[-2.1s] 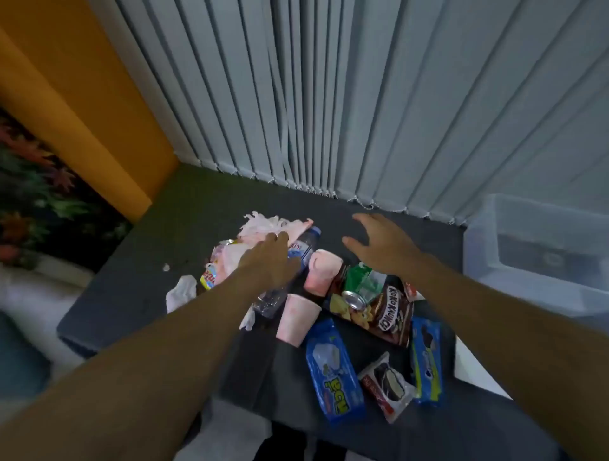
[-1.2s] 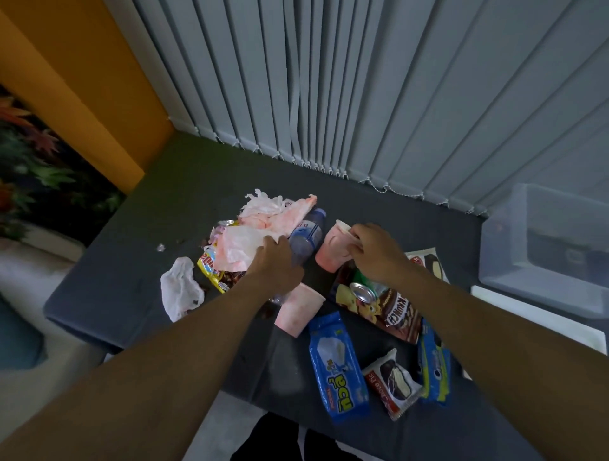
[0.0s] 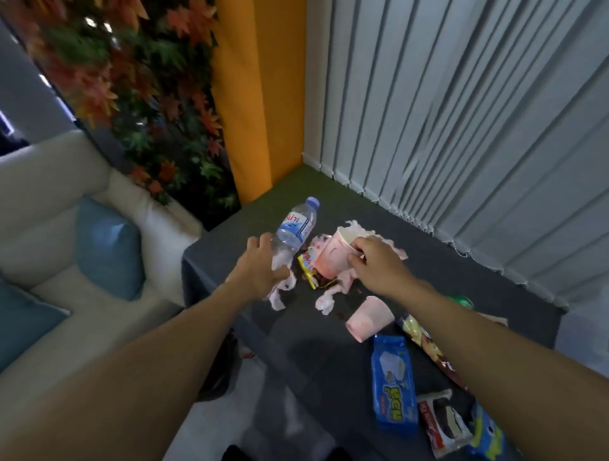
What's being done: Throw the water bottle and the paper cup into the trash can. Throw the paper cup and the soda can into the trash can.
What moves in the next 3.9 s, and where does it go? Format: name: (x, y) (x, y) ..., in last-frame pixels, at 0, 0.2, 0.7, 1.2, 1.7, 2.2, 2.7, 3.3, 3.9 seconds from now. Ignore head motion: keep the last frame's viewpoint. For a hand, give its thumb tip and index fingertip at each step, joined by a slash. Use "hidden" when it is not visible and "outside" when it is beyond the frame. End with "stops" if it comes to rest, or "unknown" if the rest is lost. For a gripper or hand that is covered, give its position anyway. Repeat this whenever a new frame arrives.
clear water bottle: (290, 236) (235, 242) (132, 281) (133, 342) (166, 358) (175, 346) hidden hidden hidden
pink paper cup: (336, 254) (293, 253) (213, 278) (203, 334) (225, 356) (217, 370) stops
left hand: (289, 269)/(273, 237) (236, 273)/(219, 245) (138, 305)/(120, 289) (138, 356)/(124, 356) (172, 368)/(160, 372) (172, 349)/(160, 346) (137, 320)/(128, 307) (153, 268)/(147, 247) (291, 244)/(284, 221)
right hand: (349, 255)/(355, 261) (297, 253)/(299, 255) (196, 276)/(200, 282) (179, 327)/(183, 331) (201, 343)/(204, 347) (196, 343)/(203, 334) (159, 318)/(175, 303) (182, 268)/(203, 251) (321, 246)/(334, 235)

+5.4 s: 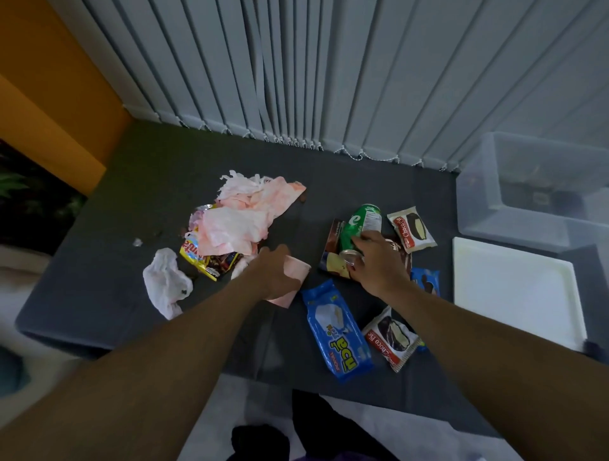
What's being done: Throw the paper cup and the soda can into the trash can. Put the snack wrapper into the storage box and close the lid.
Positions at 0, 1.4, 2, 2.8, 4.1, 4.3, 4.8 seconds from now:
pink paper cup: (289, 281) (38, 386) (41, 441) (121, 410) (152, 384) stops
green soda can: (360, 231) (103, 285) (100, 366) (156, 377) (171, 390) stops
left hand: (298, 282)/(288, 256) (41, 391)/outside (35, 451)/outside (112, 412)/(85, 423) outside outside (37, 304)/(0, 283)
right hand: (354, 259)/(355, 236) (96, 324)/(76, 308) (82, 400)/(59, 393) (141, 393)/(125, 386) outside outside (88, 287)/(99, 243)

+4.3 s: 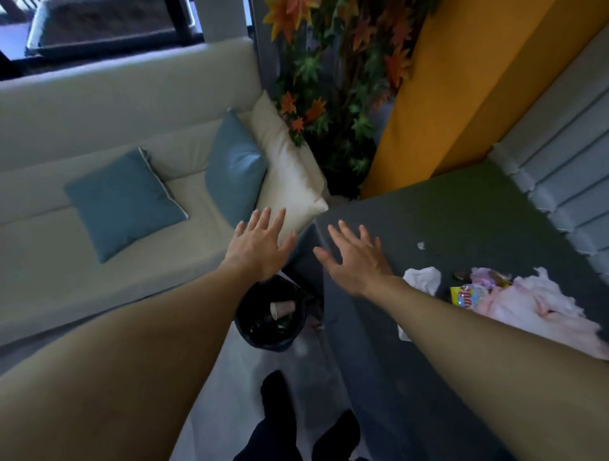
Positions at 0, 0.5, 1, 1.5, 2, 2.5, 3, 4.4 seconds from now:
left hand: (293, 232)/(281, 205) (405, 253)/(390, 215) (530, 290)/(523, 245) outside outside outside outside outside
right hand: (318, 248)/(331, 223) (441, 275)/(453, 246) (588, 331)/(601, 306) outside outside outside outside outside

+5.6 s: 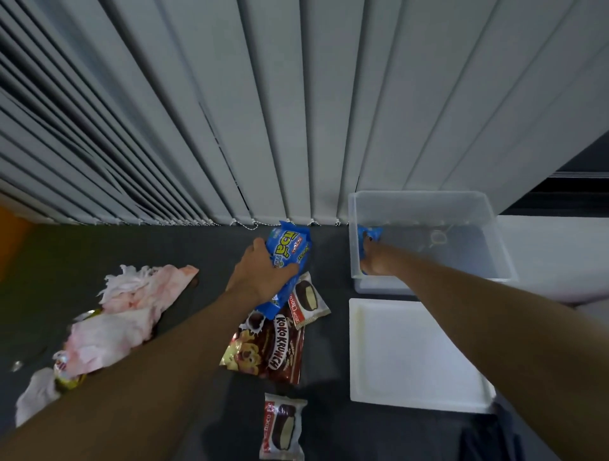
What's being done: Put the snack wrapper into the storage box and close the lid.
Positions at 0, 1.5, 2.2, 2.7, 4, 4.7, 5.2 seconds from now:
wide blue snack pack: (284, 261) (401, 245) (403, 253) stops
Choco Pie packet: (307, 300) (307, 300) (307, 300) (307, 300) (297, 294) (344, 314) (390, 333)
left hand: (297, 264)/(273, 252) (423, 240)/(385, 227) (410, 270)/(409, 231) (393, 236)/(389, 203) (271, 366)/(262, 322) (296, 382)/(288, 330) (302, 425)/(299, 401)
right hand: (361, 259)/(369, 238) (463, 238)/(501, 221) (461, 238)/(499, 219) (441, 236)/(470, 210) (294, 314)/(294, 290) (346, 328)/(347, 308) (394, 350)/(395, 327)

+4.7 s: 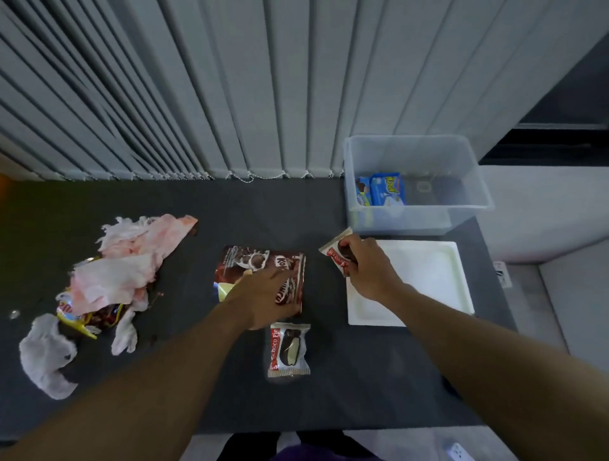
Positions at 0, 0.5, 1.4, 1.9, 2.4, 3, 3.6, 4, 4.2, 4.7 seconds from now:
Choco Pie packet: (341, 251) (383, 267) (445, 169) (414, 185) stops
Choco Pie packet: (288, 349) (296, 348) (371, 186) (367, 194) (374, 189) (421, 201) (429, 212) (423, 205) stops
left hand: (301, 306)/(289, 266) (306, 345)/(302, 329) (374, 167)/(362, 168) (372, 175)/(360, 174) (381, 171)/(372, 165) (422, 184)/(420, 182) (425, 216)/(432, 190) (415, 196)/(421, 169) (406, 183)/(411, 155) (367, 179)/(365, 145)
right hand: (344, 260)/(344, 243) (387, 278)/(387, 258) (453, 172)/(459, 158) (417, 186)/(420, 184) (450, 159)/(455, 142) (477, 169)/(481, 152) (478, 169)/(484, 152) (464, 172)/(479, 158) (454, 171)/(473, 153) (415, 171)/(429, 151)

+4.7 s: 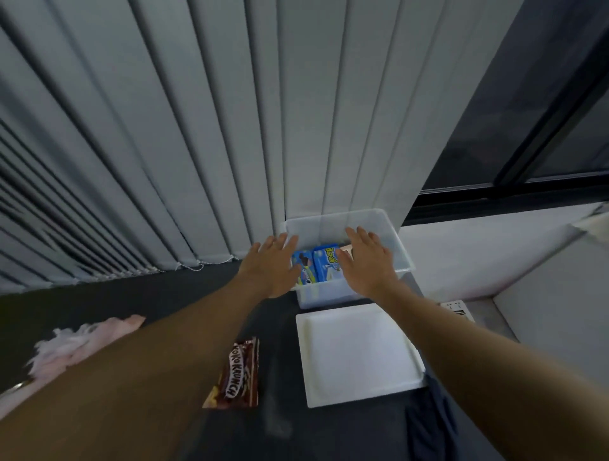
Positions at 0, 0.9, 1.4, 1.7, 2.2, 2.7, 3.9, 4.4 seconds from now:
brown Koko Krunch bag: (234, 376) (220, 373) (213, 354) (220, 306) (306, 247) (339, 257) (326, 266) (333, 265)
left hand: (299, 261)/(294, 231) (192, 372)/(178, 341) (178, 374)/(172, 337) (186, 328)/(174, 289) (280, 263)/(270, 222) (304, 247)/(292, 224) (302, 254)/(289, 227) (316, 262)/(307, 250)
right hand: (340, 249)/(349, 229) (234, 383)/(250, 342) (237, 354)/(235, 316) (248, 300)/(242, 278) (339, 244)/(337, 225) (363, 243)/(361, 233) (337, 263)/(344, 243) (348, 269)/(351, 255)

